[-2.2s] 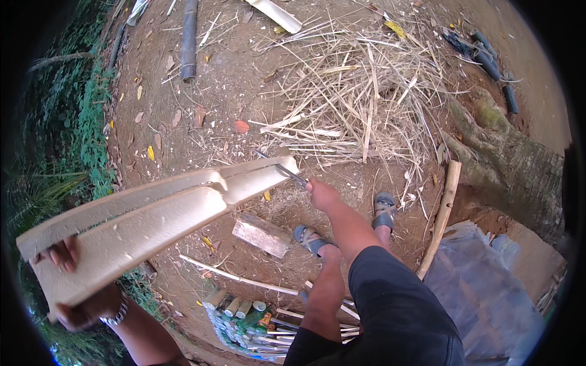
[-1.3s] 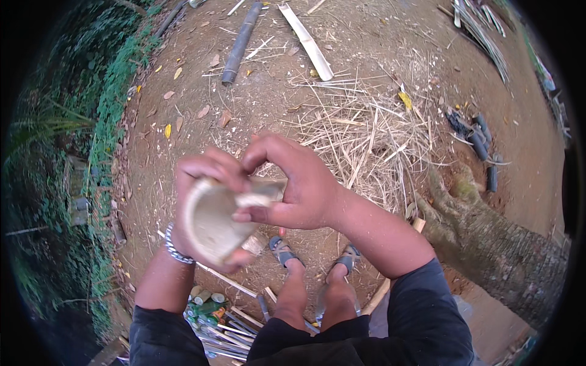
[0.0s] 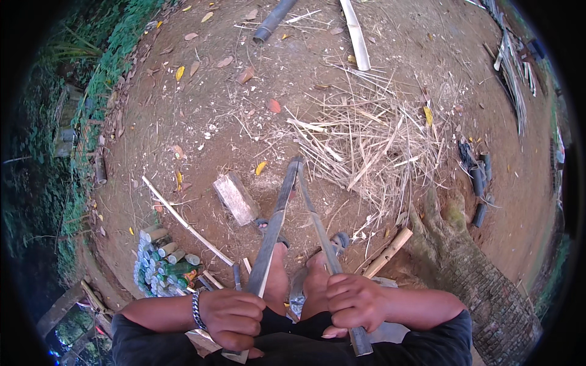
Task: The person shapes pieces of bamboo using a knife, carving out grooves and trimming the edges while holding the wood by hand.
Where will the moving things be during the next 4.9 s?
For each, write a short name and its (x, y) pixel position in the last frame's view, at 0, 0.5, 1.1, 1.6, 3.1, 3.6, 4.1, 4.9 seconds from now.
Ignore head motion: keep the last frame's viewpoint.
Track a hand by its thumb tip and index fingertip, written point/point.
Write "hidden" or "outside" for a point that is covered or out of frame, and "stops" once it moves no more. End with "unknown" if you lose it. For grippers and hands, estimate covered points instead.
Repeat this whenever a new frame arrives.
long knife with wooden handle: (295, 179) (295, 179) (295, 179) (295, 179) (282, 164) (281, 166) (296, 175) (288, 174)
wide split bamboo section: (264, 256) (248, 261) (247, 259) (245, 263) hidden (233, 166) (262, 187) (243, 186)
narrow bamboo strip: (326, 247) (322, 248) (332, 249) (339, 248) hidden (241, 133) (263, 156) (249, 157)
left hand: (263, 351)/(253, 339) (249, 348)/(226, 330) (245, 345)/(217, 325) (240, 344)/(209, 319) unknown
right hand: (323, 334)/(345, 320) (323, 330)/(340, 320) (338, 323)/(366, 312) (352, 319)/(377, 307) (289, 192)/(294, 186) (286, 194)/(288, 193) (295, 196)/(295, 201) (287, 197)/(288, 195)

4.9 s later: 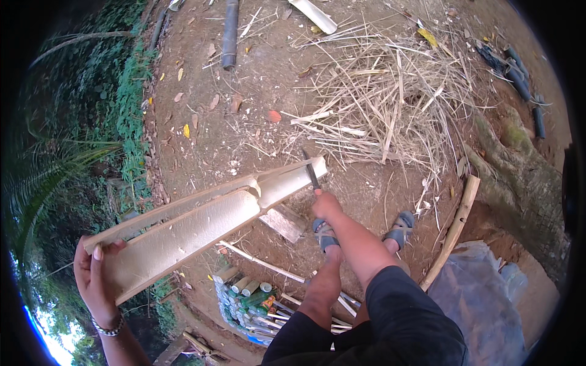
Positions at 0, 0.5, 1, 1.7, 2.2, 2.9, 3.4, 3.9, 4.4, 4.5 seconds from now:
long knife with wooden handle: (312, 176) (312, 177) (315, 177) (324, 175) (318, 181) (301, 182) (218, 190) (321, 168) (333, 172) (331, 170)
wide split bamboo section: (203, 227) (215, 226) (215, 229) (218, 221) (225, 234) (223, 219) (202, 207) (204, 190) (206, 178) (202, 169)
narrow bamboo strip: (197, 199) (200, 203) (201, 217) (202, 214) (210, 225) (201, 179) (182, 175) (226, 104) (195, 175) (194, 164)
left hand: (95, 248)/(102, 242) (89, 247)/(98, 247) (91, 258)/(96, 254) (84, 268)/(90, 253) (101, 283)/(100, 270) (92, 217)/(101, 213) (61, 205)/(67, 189) unknown
right hand: (316, 201)/(318, 198) (322, 200)/(324, 202) (322, 201)/(323, 198) (343, 198)/(342, 192) (325, 208)/(326, 204) (323, 219)/(324, 212) (279, 214)/(279, 209) (327, 184)/(328, 186) (345, 188)/(345, 188) (344, 186)/(345, 187)

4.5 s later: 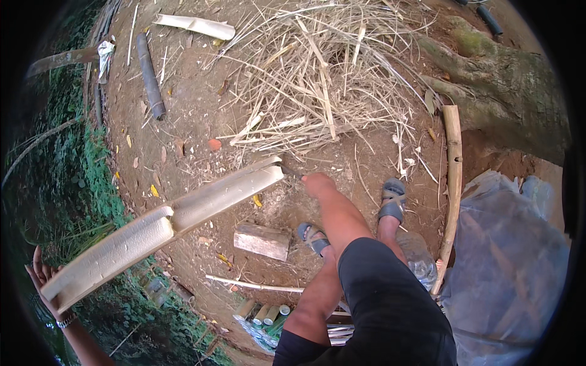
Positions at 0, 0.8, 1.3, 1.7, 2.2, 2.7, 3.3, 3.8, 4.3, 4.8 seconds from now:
long knife with wooden handle: (292, 172) (296, 166) (309, 163) (330, 191) (250, 234) (82, 300) (90, 308) (84, 306) (89, 303) (114, 332)
wide split bamboo section: (156, 229) (161, 235) (148, 268) (128, 283) (94, 304) (94, 321) (99, 315) (97, 317) (103, 317) (109, 327)
narrow bamboo strip: (156, 224) (179, 86) (228, 94) stops
left hand: (29, 266)/(35, 247) (52, 318)/(50, 272) (69, 338)/(65, 321) (85, 316)/(77, 299) (85, 307)/(80, 303) (83, 310)/(88, 312) (92, 309)/(93, 310) (87, 310)/(90, 312) (62, 329)/(56, 315) unknown
right hand: (307, 184)/(310, 184) (316, 174)/(325, 175) (328, 174)/(336, 173) (356, 232)/(366, 228) (298, 303)/(312, 287) outside/(122, 341) outside/(132, 349) outside/(127, 348) (143, 365)/(137, 345) outside

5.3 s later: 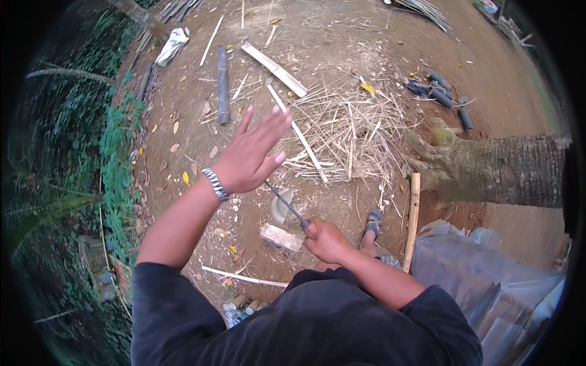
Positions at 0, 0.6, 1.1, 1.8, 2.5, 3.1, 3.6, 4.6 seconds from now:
long knife with wooden handle: (287, 203) (302, 179) (291, 180) (252, 194) (296, 188) (313, 168) (317, 147) (292, 148)
wide split bamboo section: (280, 208) (301, 191) (285, 188) (267, 195) (306, 182) (332, 180) (337, 153) (270, 115)
left hand: (285, 163)/(287, 125) (276, 167)/(269, 159) (274, 177)/(268, 168) (256, 196)/(251, 192) (320, 195)/(302, 170) (302, 166)/(300, 159) (305, 146)/(298, 145) (282, 116)/(271, 100)
right hand: (308, 239)/(313, 232) (337, 208)/(340, 202) (320, 218)/(322, 210) (290, 222)/(293, 216) (303, 215)/(311, 210) (339, 195)/(339, 193) (348, 165)/(347, 161) (298, 166)/(301, 164)

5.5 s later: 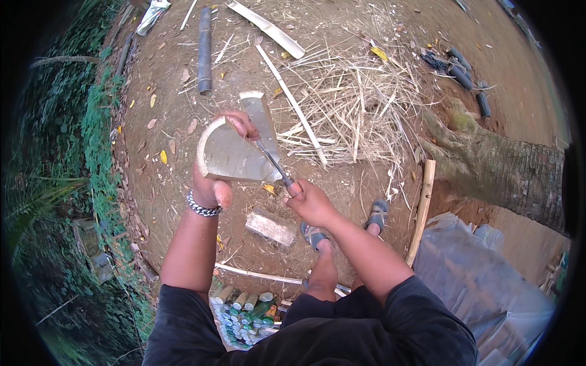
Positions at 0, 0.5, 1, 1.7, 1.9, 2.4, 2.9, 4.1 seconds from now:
long knife with wooden handle: (273, 163) (256, 165) (284, 192) (295, 196) (298, 200) (310, 216) (306, 229) (280, 195)
wide split bamboo section: (233, 156) (239, 169) (253, 183) (270, 194) (280, 204) (277, 203) (279, 195) (260, 207)
left hand: (221, 211)/(241, 121) (237, 197)/(231, 128) (250, 216)/(230, 137) (279, 210)/(246, 143) (293, 223)/(261, 158) (288, 218)/(259, 163) (284, 221)/(258, 156) (238, 234)/(220, 174)
right hand: (285, 201)/(295, 194) (265, 207)/(274, 194) (287, 222)/(291, 225) (306, 222)/(309, 221) (305, 228)/(309, 231) (330, 260)/(334, 253) (325, 282)/(332, 274) (295, 233)/(301, 227)

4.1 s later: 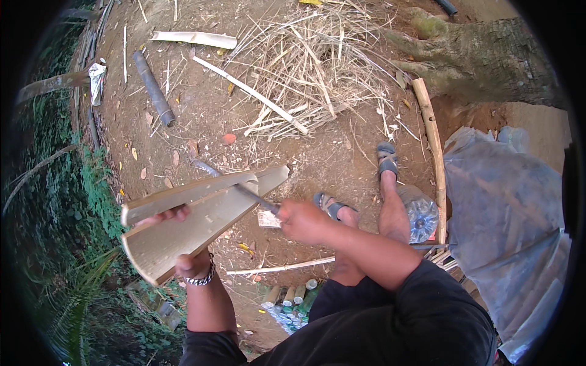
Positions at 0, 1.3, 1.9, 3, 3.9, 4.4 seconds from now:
long knife with wooden handle: (249, 192) (261, 117) (257, 120) (259, 147) (262, 147) (266, 148)
wide split bamboo section: (194, 226) (174, 93) (186, 111) (179, 150) (176, 154) (175, 159)
left hand: (174, 263)/(149, 212) (200, 60)/(166, 42) (223, 89)/(168, 48) (165, 165)/(123, 110) (198, 182)/(142, 113) (196, 178)/(144, 120)
right hand: (281, 224)/(285, 215) (300, 128)/(297, 124) (301, 122)/(299, 121) (287, 172)/(289, 165) (283, 181)/(296, 174) (286, 178)/(299, 172)

